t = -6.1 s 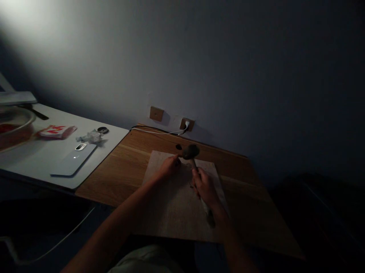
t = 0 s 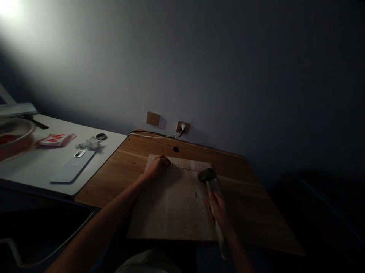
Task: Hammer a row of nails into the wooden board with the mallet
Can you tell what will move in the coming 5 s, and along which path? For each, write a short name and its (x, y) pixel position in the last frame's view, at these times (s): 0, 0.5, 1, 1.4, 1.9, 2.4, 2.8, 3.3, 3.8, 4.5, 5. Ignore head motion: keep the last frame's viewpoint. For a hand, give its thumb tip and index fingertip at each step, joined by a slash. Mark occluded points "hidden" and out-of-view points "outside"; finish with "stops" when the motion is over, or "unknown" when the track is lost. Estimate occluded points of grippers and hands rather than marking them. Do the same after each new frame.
rubber mallet with pale handle: hidden (187, 172) (184, 168) (185, 174) (211, 201) (210, 202) (209, 201) (202, 198) (187, 189) (167, 177) (171, 179)
small metal nail: (196, 194) hidden hidden hidden (197, 195) (168, 164) (161, 162) (161, 163) (154, 162) stops
left hand: (166, 165)/(170, 165) (165, 166)/(170, 159) (166, 167)/(170, 158) (165, 167)/(170, 158) (194, 197)/(195, 198) (169, 168)/(173, 167) (159, 164)/(163, 163) (160, 165)/(163, 164) (160, 166)/(164, 157) stops

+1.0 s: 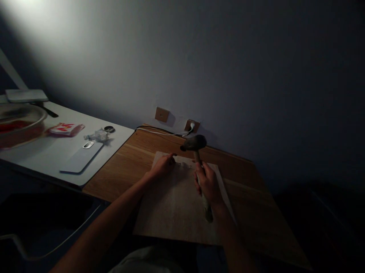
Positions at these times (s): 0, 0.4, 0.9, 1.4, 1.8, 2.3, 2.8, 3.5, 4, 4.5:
rubber mallet with pale handle: (200, 171) (199, 177) (222, 206) (221, 207) (220, 207) (214, 203) (199, 192) (178, 177) (184, 180) hidden
small metal nail: hidden hidden (207, 198) (179, 163) (172, 161) (172, 162) (166, 160) (163, 161) (166, 160) (264, 193)
left hand: (172, 165)/(177, 157) (172, 165)/(177, 157) (200, 199)/(201, 200) (176, 166)/(180, 166) (166, 162)/(170, 161) (166, 163)/(170, 162) (166, 164)/(171, 155) stops
right hand: (195, 164)/(191, 170) (192, 169)/(190, 175) (215, 191)/(210, 194) (214, 194)/(211, 202) (213, 194)/(210, 198) (207, 189)/(205, 196) unknown

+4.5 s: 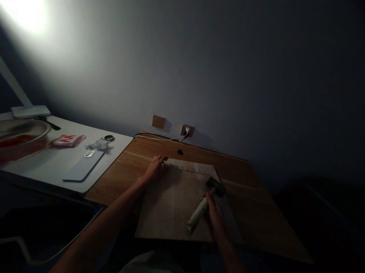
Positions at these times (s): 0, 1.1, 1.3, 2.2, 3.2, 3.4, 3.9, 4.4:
square wooden board: (184, 198) (207, 199) (227, 200) (239, 203) stops
light blue smartphone: (84, 165) (84, 165) (84, 165) (84, 165) (84, 165) (84, 165) (89, 166) (92, 163)
left hand: (167, 167)/(168, 160) (178, 200)/(181, 190) (201, 208)/(202, 192) (243, 232)/(272, 245) (57, 245)/(54, 249) (59, 194)/(56, 197) (96, 164)/(84, 158) (103, 161)/(91, 151)

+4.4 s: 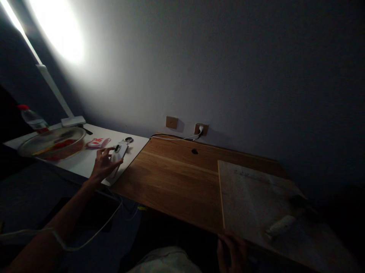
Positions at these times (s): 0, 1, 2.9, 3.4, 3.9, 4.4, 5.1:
square wooden board: (265, 208) (265, 208) (222, 200) (217, 204) (215, 201) stops
light blue smartphone: (116, 160) (128, 165) (103, 164) stops
left hand: (124, 159)/(115, 150) (126, 159)/(135, 160) (140, 239)/(150, 236) (159, 218)/(164, 216) (175, 174)/(176, 169) (173, 173)/(173, 170) (172, 173)/(173, 171)
right hand: (219, 243)/(218, 235) (218, 243)/(217, 235) (173, 230)/(173, 214) (165, 225)/(165, 209) (165, 225)/(165, 209) (167, 221)/(165, 209) (166, 221)/(166, 210)

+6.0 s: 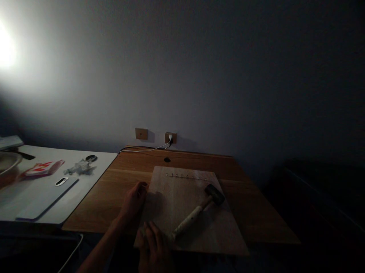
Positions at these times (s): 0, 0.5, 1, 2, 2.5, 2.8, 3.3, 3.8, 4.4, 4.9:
right hand: (146, 244)/(137, 231) (144, 246)/(138, 232) (141, 247)/(137, 233) (140, 252)/(137, 235) stops

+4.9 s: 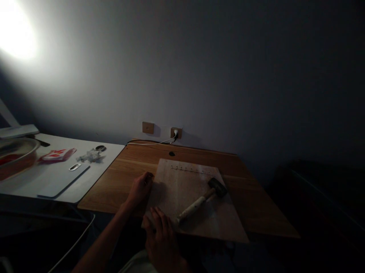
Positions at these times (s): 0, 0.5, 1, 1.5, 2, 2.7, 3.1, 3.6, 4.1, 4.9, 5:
square wooden board: (191, 196) (191, 196) (186, 196) (182, 184) (181, 178) (181, 174) stops
left hand: (151, 180)/(153, 178) (161, 176)/(164, 172) (177, 168)/(180, 161) (171, 161)/(174, 155) (172, 157)/(173, 154) (172, 153)/(171, 153) (171, 153)/(172, 153) (172, 154)/(173, 154) (171, 152)/(172, 154) (166, 153)/(169, 154) (166, 152)/(169, 153)
right hand: (147, 232)/(144, 217) (163, 210)/(159, 198) (203, 165)/(205, 162) (194, 157)/(196, 155) (193, 154)/(195, 152) (191, 152)/(193, 151) (192, 153)/(193, 151) (198, 153)/(198, 156) (199, 155)/(197, 156) (194, 157)/(192, 156) (193, 156)/(192, 156)

